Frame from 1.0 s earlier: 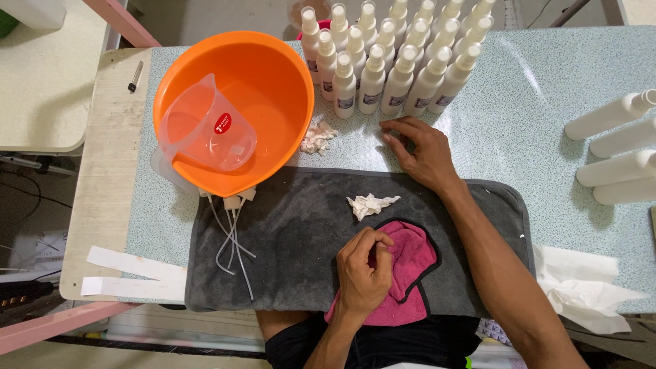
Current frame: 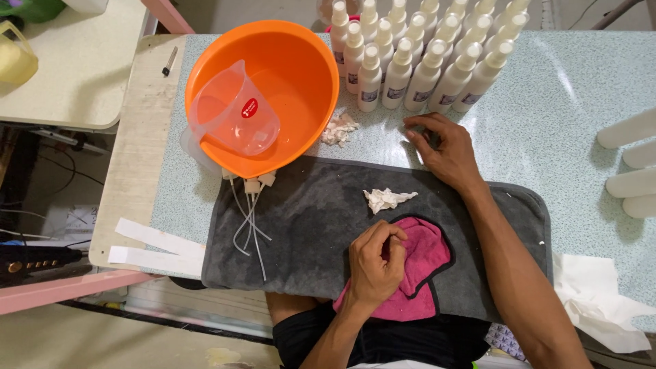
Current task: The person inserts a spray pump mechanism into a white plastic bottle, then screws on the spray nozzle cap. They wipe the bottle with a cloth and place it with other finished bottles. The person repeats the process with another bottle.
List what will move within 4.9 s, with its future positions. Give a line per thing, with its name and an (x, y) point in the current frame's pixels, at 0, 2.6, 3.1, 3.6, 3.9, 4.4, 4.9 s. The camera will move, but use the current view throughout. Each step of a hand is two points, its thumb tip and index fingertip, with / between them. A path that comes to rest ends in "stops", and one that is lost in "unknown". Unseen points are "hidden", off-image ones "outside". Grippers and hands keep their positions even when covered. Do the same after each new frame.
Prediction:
white plastic bottle: (642, 206) (642, 206) (642, 206) outside (494, 172) (419, 141) (409, 157)
crumpled white tissue: (386, 199) (386, 199) (386, 199) (386, 199) (386, 199) (393, 196) (369, 181)
left hand: (393, 240)/(403, 243) (395, 238)/(408, 244) (394, 239)/(408, 244) (394, 238)/(407, 242) (387, 232)/(388, 220) (401, 206)/(392, 192) (375, 189)/(376, 176)
right hand: (407, 133)/(404, 125) outside outside outside (477, 197)/(494, 155) (443, 145)/(406, 116) (440, 135)/(386, 133)

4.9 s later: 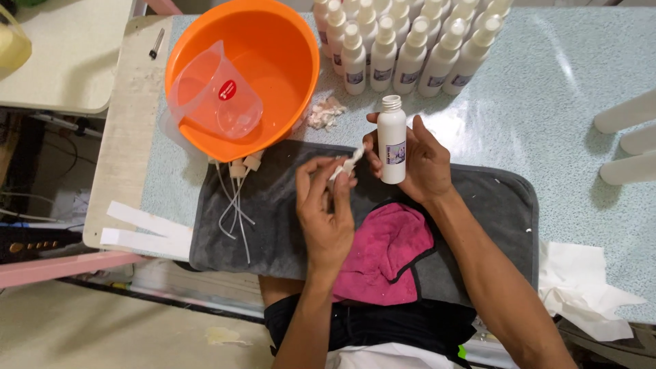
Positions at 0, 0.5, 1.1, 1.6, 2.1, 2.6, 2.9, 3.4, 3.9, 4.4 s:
white plastic bottle: (392, 141) (369, 147) (368, 144) (366, 143) (367, 141) (373, 146) (370, 144) (388, 169) (395, 171) (384, 173)
crumpled white tissue: (346, 166) (386, 164) (388, 166) (388, 157) (388, 158) (393, 167) (391, 160) (400, 184) (409, 185) (379, 183)
left hand: (348, 174)/(350, 160) (367, 164)/(346, 123) (371, 145)/(336, 105) (380, 142)/(345, 102) (385, 138)/(345, 99) (388, 148)/(352, 113) (379, 133)/(347, 93) (395, 157)/(365, 113) (413, 171)/(384, 128) (394, 194)/(359, 153)
right hand: (418, 117)/(366, 116) (382, 144)/(359, 133) (383, 145)/(364, 133) (386, 148)/(361, 146) (384, 148)/(366, 126) (391, 143)/(364, 131) (385, 142)/(375, 123) (412, 133)/(359, 114) (430, 135)/(373, 110) (382, 150)/(349, 127)

